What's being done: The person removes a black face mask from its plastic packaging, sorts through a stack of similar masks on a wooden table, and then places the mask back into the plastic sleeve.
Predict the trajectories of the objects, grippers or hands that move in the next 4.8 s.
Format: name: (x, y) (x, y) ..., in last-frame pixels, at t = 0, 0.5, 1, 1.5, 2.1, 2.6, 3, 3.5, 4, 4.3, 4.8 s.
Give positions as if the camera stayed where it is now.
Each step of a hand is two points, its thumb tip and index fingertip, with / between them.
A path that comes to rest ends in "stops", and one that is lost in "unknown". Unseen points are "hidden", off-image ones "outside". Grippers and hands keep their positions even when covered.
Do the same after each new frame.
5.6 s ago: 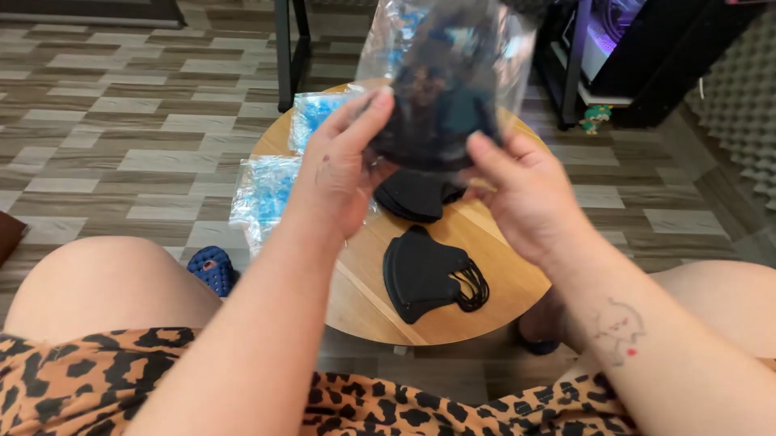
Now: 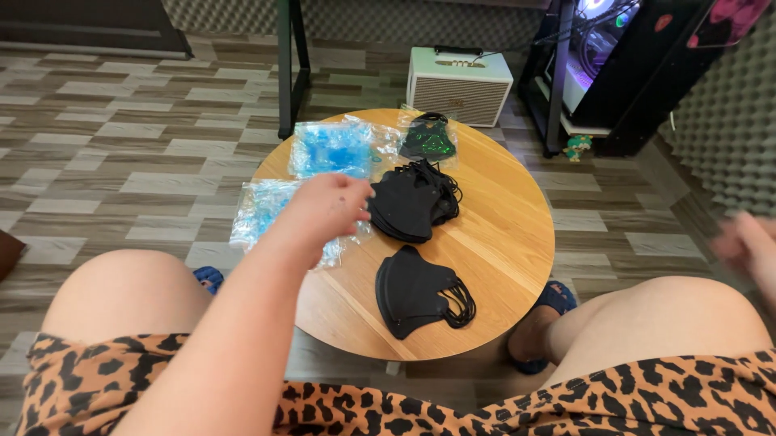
stack of black face masks: (412, 199) (405, 197) (404, 192) (410, 184) (435, 160) (413, 272) (412, 270) (416, 281) stops
left hand: (364, 180)/(368, 195) (351, 247)/(348, 255) (360, 266)/(354, 273) (364, 270)/(358, 274) (360, 274)/(346, 278) (359, 287)/(344, 292) (371, 292)/(353, 298) (368, 296)/(347, 296) (367, 297)/(346, 298) (367, 298)/(347, 299) (335, 199)/(333, 220)
right hand: (731, 221)/(715, 238) (419, 217)/(444, 213) (414, 209)/(425, 234) (430, 189)/(442, 208) (459, 196)/(476, 169) (482, 303)/(456, 282) (442, 267)/(484, 267) (446, 289)/(450, 250) (455, 275)/(468, 251) (457, 276)/(464, 247) (440, 246)/(440, 239)

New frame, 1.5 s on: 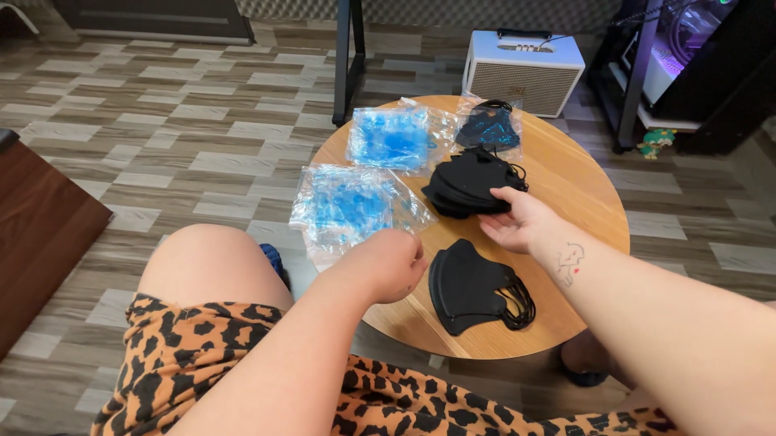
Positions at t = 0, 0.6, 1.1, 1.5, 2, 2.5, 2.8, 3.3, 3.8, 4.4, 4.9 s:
stack of black face masks: (475, 179) (522, 158) (491, 281) (496, 281) (500, 294) (511, 300) stops
black face mask: hidden hidden hidden hidden hidden hidden hidden (504, 267) (471, 265) (433, 246) (431, 246)
left hand: (423, 268)/(413, 270) (418, 271)/(401, 273) (415, 284)/(398, 287) (427, 290)/(407, 294) (423, 294)/(399, 291) (422, 294)/(398, 293) (421, 296)/(399, 294) (395, 191)/(390, 213) (490, 220)/(493, 228) (432, 202)/(432, 210) (427, 202)/(422, 207)
right hand: (491, 185)/(501, 205) (527, 195)/(549, 166) (544, 312)/(516, 287) (502, 270)/(547, 273) (505, 293)/(510, 251) (516, 279)/(530, 255) (517, 280)/(527, 250) (507, 249)/(507, 241) (495, 223)/(493, 214) (507, 268)/(524, 247) (523, 278)/(545, 269)

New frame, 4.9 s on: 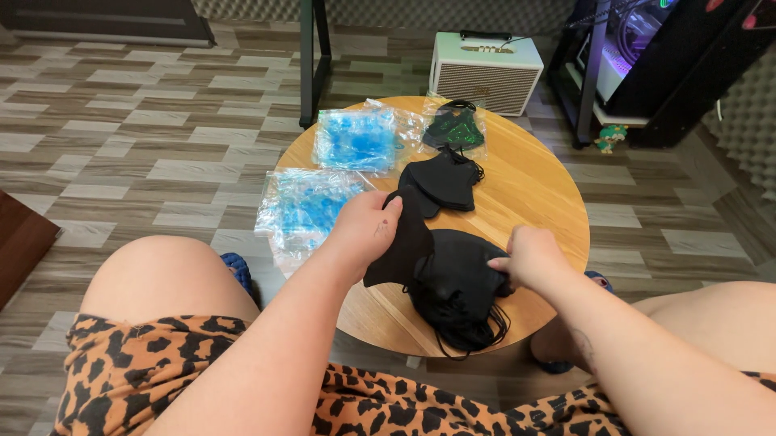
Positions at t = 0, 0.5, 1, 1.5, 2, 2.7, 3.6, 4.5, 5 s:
black face mask: hidden hidden hidden hidden (472, 262) (471, 258) (471, 266) (495, 224) (450, 251)
left hand: (394, 199)/(391, 204) (394, 199)/(389, 203) (396, 201)/(391, 207) (397, 203)/(392, 209) (397, 203)/(389, 209) (400, 203)/(391, 209) (399, 206)/(390, 211) (388, 197)/(383, 205) (444, 188)/(455, 202)
right hand: (493, 270)/(513, 260) (514, 250)/(521, 253) (475, 277)/(512, 256) (482, 277)/(514, 253) (508, 250)/(518, 234) (504, 248)/(515, 240) (503, 252)/(508, 242) (523, 192)/(528, 200) (456, 208)/(467, 211)

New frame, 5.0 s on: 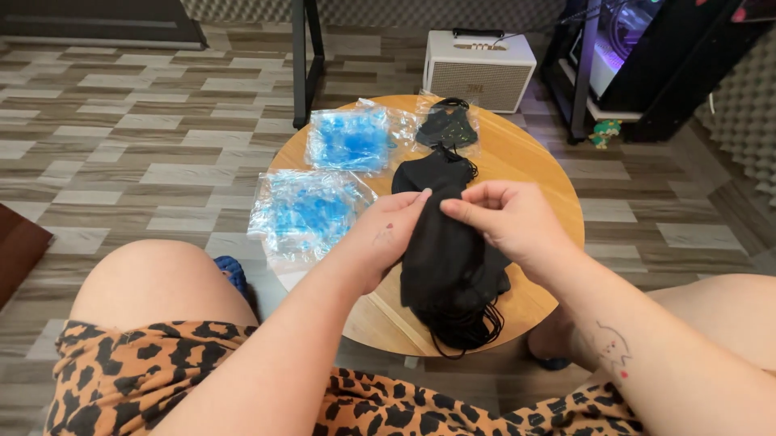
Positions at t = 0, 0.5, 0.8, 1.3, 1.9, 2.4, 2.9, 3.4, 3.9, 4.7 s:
black face mask: (441, 251) (441, 251) (443, 252) (444, 253) (401, 222) (391, 215) (388, 219) hidden hidden hidden
black face mask: hidden hidden hidden hidden (465, 262) (473, 226) (470, 255) (442, 245) (441, 247) (443, 238)
left hand: (433, 187)/(445, 201) (428, 190)/(419, 199) (442, 195)/(445, 209) (439, 202)/(446, 217) (380, 182)/(383, 185) (371, 178)/(371, 183) (382, 182)/(381, 191) (428, 182)/(430, 192) (442, 180)/(444, 186) (425, 187)/(428, 189)
right hand: (446, 207)/(457, 210) (448, 210)/(465, 204) (451, 209)/(470, 204) (455, 207)/(477, 206) (483, 257)/(508, 236) (499, 191)/(509, 183) (467, 211)/(471, 197) (444, 203)/(462, 195) (439, 200)/(457, 168) (455, 198)/(446, 209)

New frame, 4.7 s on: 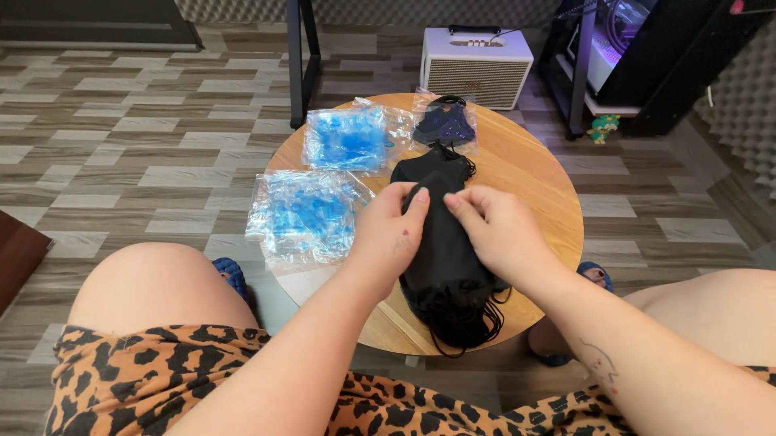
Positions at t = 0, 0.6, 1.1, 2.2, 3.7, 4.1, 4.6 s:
black face mask: (441, 237) (431, 221) (409, 206) hidden hidden hidden hidden
black face mask: hidden hidden (466, 251) (449, 240) (448, 236) (400, 200) (396, 199)
left hand: (421, 186)/(425, 188) (399, 183)/(404, 187) (380, 179)/(384, 186) (413, 173)/(418, 182) (428, 187)/(439, 193) (374, 170)/(380, 175) (360, 165)/(368, 170)
right hand: (452, 197)/(444, 208) (471, 259)/(504, 253) (478, 228)/(489, 224) (439, 194)/(456, 185) (445, 182)/(468, 183) (464, 280)/(493, 254) (478, 262)/(501, 246)

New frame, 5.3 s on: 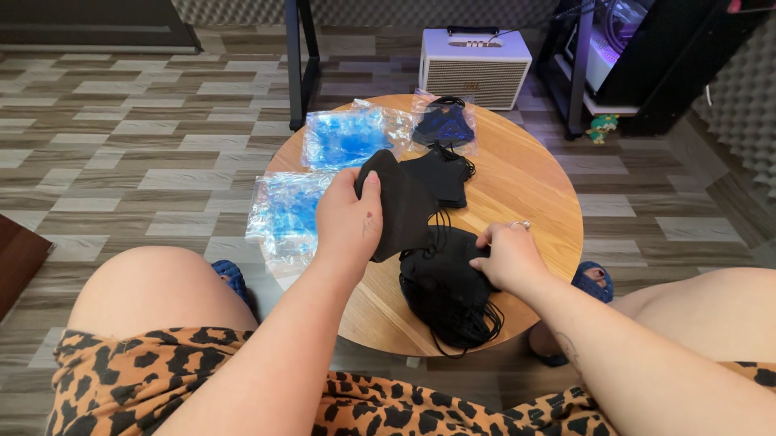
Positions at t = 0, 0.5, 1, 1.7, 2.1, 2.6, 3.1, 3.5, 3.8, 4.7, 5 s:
black face mask: (394, 206) (396, 207) (395, 207) (401, 223) hidden hidden hidden (388, 191) (387, 194) (382, 202) (404, 225)
black face mask: (453, 260) (454, 261) (457, 259) (453, 238) (448, 233) (449, 234) (447, 229) (392, 191) (391, 194) (386, 202) hidden
black face mask: hidden hidden hidden hidden hidden hidden hidden (454, 257) (452, 259) (498, 194) (457, 242)
left hand: (367, 172)/(373, 177) (369, 173)/(375, 178) (368, 173)/(373, 178) (404, 185)/(409, 193) (413, 172)/(420, 187) (424, 175)/(437, 188) (429, 190)/(436, 189) (357, 166)/(360, 163) (353, 166)/(356, 167) (353, 172)/(355, 175) (408, 184)/(406, 186)
right hand: (475, 264)/(483, 247) (478, 266)/(487, 244) (475, 255)/(489, 240) (452, 200)/(470, 201) (452, 180)/(454, 190) (451, 182)/(457, 188) (448, 186)/(443, 210) (469, 251)/(492, 236) (465, 270)/(490, 249) (524, 153)/(529, 147) (449, 194)/(465, 191)

